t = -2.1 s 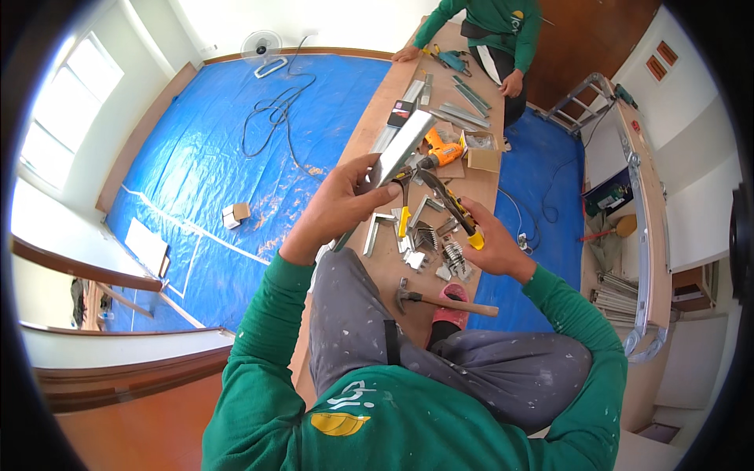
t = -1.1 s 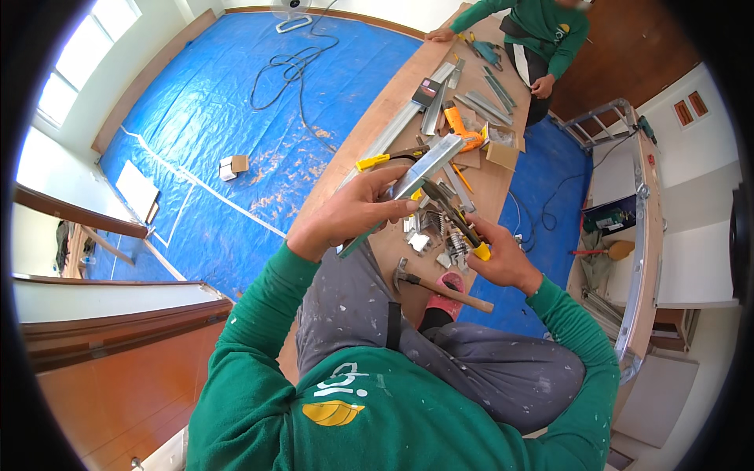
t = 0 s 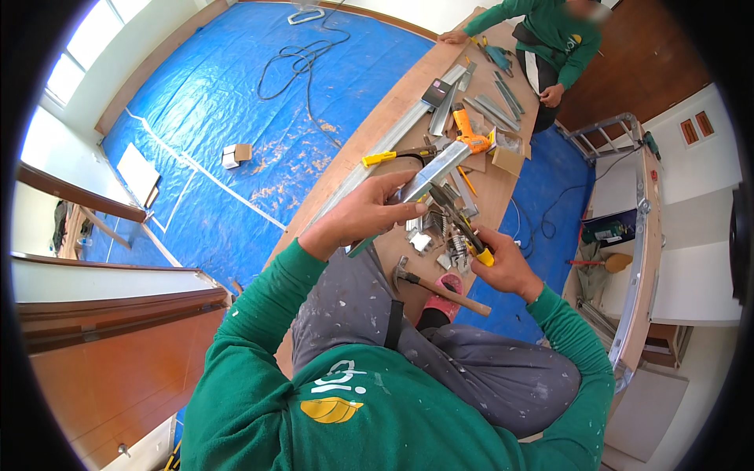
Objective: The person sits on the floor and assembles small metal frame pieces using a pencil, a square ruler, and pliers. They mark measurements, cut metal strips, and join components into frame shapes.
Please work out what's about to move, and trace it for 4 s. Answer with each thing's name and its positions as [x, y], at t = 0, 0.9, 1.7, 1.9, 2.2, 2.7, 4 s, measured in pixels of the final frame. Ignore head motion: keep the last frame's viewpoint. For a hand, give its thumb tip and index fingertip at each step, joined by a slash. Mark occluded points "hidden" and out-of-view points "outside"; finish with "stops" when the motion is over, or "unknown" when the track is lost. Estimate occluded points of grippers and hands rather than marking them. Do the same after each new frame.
short silver metal channel: [417, 190] [413, 194] [419, 197] [422, 200] [425, 194] [424, 197] [421, 205]
left hand: [426, 212]/[423, 183] [422, 216]/[420, 188] [432, 214]/[428, 198] [434, 214]/[432, 200] [438, 212]/[435, 191] [436, 215]/[433, 200] [433, 223]/[430, 209]

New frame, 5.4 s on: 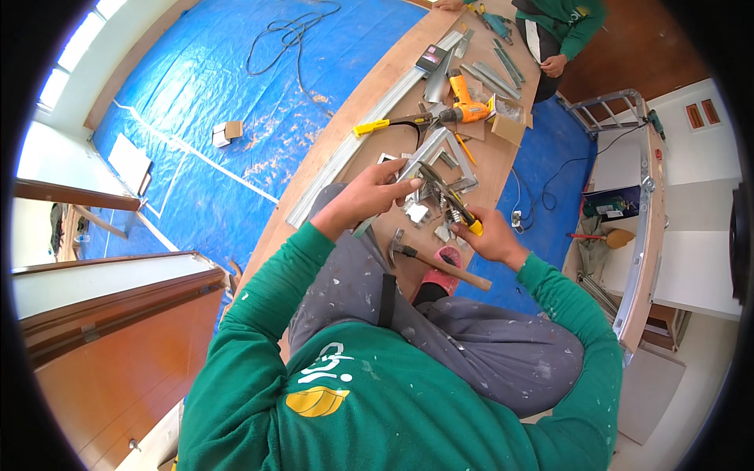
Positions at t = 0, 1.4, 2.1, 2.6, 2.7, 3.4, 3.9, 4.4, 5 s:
yellow-handled tin snips: [454, 201] [476, 200] [474, 179] [484, 171] [500, 163] [481, 184] [449, 203] stops
short silver metal channel: [409, 174] [372, 182] [366, 213] [443, 190] [470, 191] [405, 159] [406, 152] [408, 157] [411, 162]
left hand: [421, 185]/[415, 174] [443, 214]/[435, 201] [368, 186]/[353, 174] [430, 198]/[428, 165] [452, 205]/[454, 171] [398, 191]/[387, 199] [396, 179]/[385, 182] [391, 184]/[384, 177] [389, 193]/[386, 185]
right hand: [451, 228]/[463, 226] [470, 220]/[479, 217] [469, 214]/[473, 208] [464, 205]/[467, 198] [471, 192]/[475, 185] [468, 224]/[467, 205] [458, 239]/[458, 219] [460, 240]/[460, 224] [463, 239]/[464, 224]

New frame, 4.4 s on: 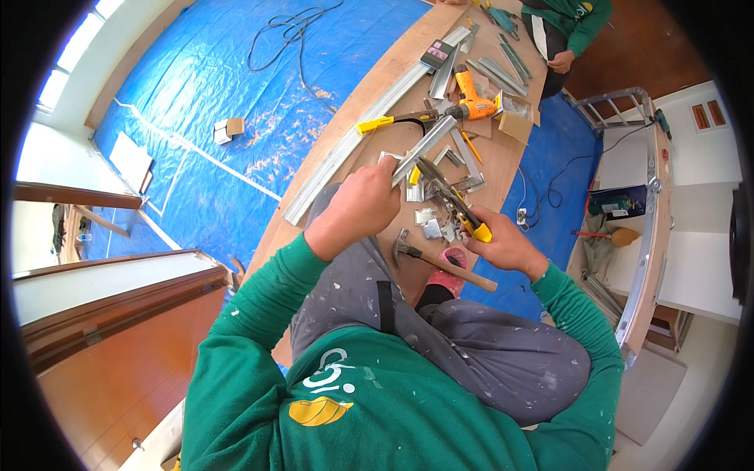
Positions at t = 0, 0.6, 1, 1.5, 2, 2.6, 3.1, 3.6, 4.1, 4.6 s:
yellow-handled tin snips: [457, 204] [460, 206] [461, 211] [461, 213] [455, 211] [459, 219] [462, 227] [450, 214] [437, 201] [461, 194]
short silver metal channel: [415, 158] [418, 163] [422, 167] [426, 173] [421, 176] [423, 185] [420, 190] [401, 183] [380, 186] [414, 169]
left hand: [396, 185]/[389, 177] [394, 194]/[391, 185] [396, 197]/[395, 193] [401, 201]/[399, 194] [401, 202]/[398, 197] [401, 208]/[398, 203] [403, 215]/[402, 209] [410, 203]/[396, 189] [468, 227]/[460, 214] [498, 221]/[491, 215]
right hand: [467, 243]/[468, 226] [470, 241]/[471, 226] [461, 243]/[472, 235] [458, 239]/[470, 234] [456, 239]/[466, 233] [457, 250]/[467, 246] [455, 250]/[474, 253] [449, 239]/[464, 238] [437, 224]/[447, 221] [455, 216]/[471, 222]

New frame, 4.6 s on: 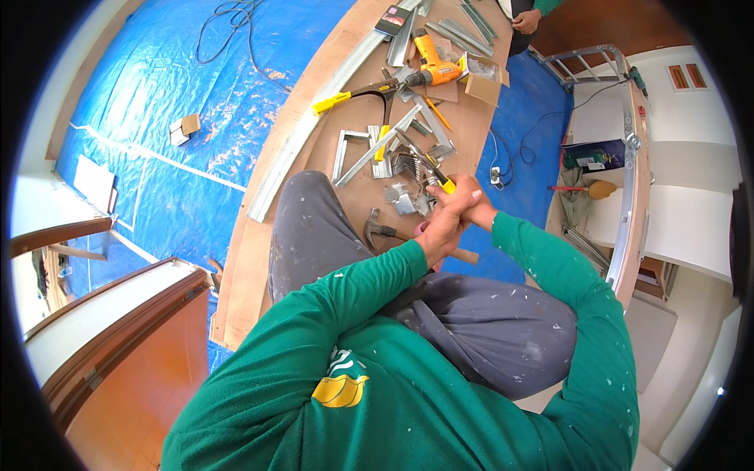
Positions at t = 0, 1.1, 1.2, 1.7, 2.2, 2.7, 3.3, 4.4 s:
yellow-handled tin snips: [431, 166] [440, 163] [433, 163] [425, 169] [445, 175] [440, 166] [452, 187] [497, 202]
short silver metal channel: [378, 146] [393, 130] [380, 123] [360, 130] [391, 152] [384, 152] [381, 216] [431, 253]
left hand: [473, 192]/[465, 185] [391, 150]/[380, 136] [378, 147]/[372, 138] [364, 150]/[370, 151] [369, 170]/[372, 140] [400, 183]/[379, 155] [366, 215]/[382, 188] [409, 257]/[433, 222]
right hand: [427, 190]/[444, 193] [442, 188]/[454, 170] [441, 190]/[451, 166] [436, 198]/[445, 172] [442, 195]/[454, 167] [452, 190]/[464, 152] [466, 184]/[477, 149] [513, 185]/[532, 157]

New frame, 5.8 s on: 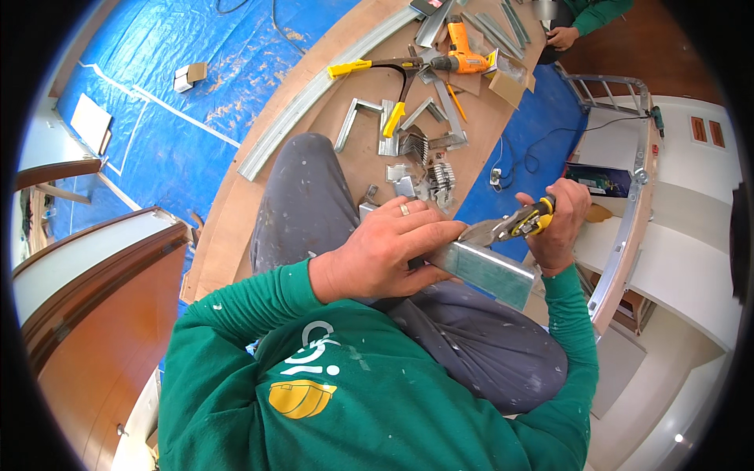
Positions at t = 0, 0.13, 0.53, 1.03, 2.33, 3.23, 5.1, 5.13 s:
yellow-handled tin snips: [518, 223] [520, 221] [479, 206] [433, 190] [406, 196] [430, 151] [444, 166] [442, 162]
short silver metal channel: [462, 260] [468, 259] [469, 223] [366, 176] [358, 182] [385, 114] [396, 143] [393, 140]
left hand: [437, 276]/[463, 226] [448, 276]/[466, 225] [469, 253]/[457, 204] [372, 159]/[386, 179] [379, 186]/[375, 184] [426, 177]/[428, 170] [396, 159]/[387, 140] [398, 159]/[390, 147]
right hand: [519, 194]/[551, 185] [516, 196]/[545, 184] [506, 205]/[519, 183] [456, 213]/[468, 197] [419, 223]/[431, 214] [431, 181]/[442, 177] [452, 188]/[464, 185] [454, 188]/[465, 183]

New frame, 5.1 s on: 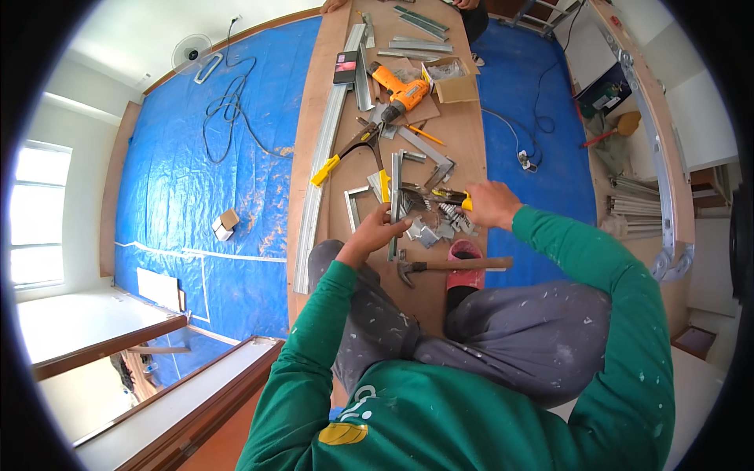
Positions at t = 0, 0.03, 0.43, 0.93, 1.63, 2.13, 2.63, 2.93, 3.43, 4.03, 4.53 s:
yellow-handled tin snips: [445, 195] [442, 193] [429, 188] [428, 190] [428, 191] [430, 192] [429, 192] [427, 192] [428, 190] [443, 199] [442, 187]
short silver metal channel: [395, 203] [392, 202] [375, 192] [373, 187] [369, 182] [372, 185] [372, 186] [375, 188] [376, 185] [398, 194] [378, 177]
left hand: [402, 215]/[388, 204] [404, 215]/[394, 207] [385, 199]/[386, 207] [384, 201]/[386, 206] [380, 199]/[382, 206] [382, 201]/[385, 207] [384, 202]/[386, 208] [385, 204]/[385, 212] [384, 200]/[382, 207] [401, 211]/[395, 216] [379, 195]/[374, 197]
right hand: [463, 210]/[473, 199] [463, 209]/[472, 198] [453, 202]/[461, 188] [446, 211]/[452, 192] [447, 219]/[449, 197] [447, 218]/[448, 198] [446, 219]/[447, 196] [447, 217]/[448, 197] [447, 213]/[455, 196] [464, 214]/[471, 201] [453, 216]/[459, 198]

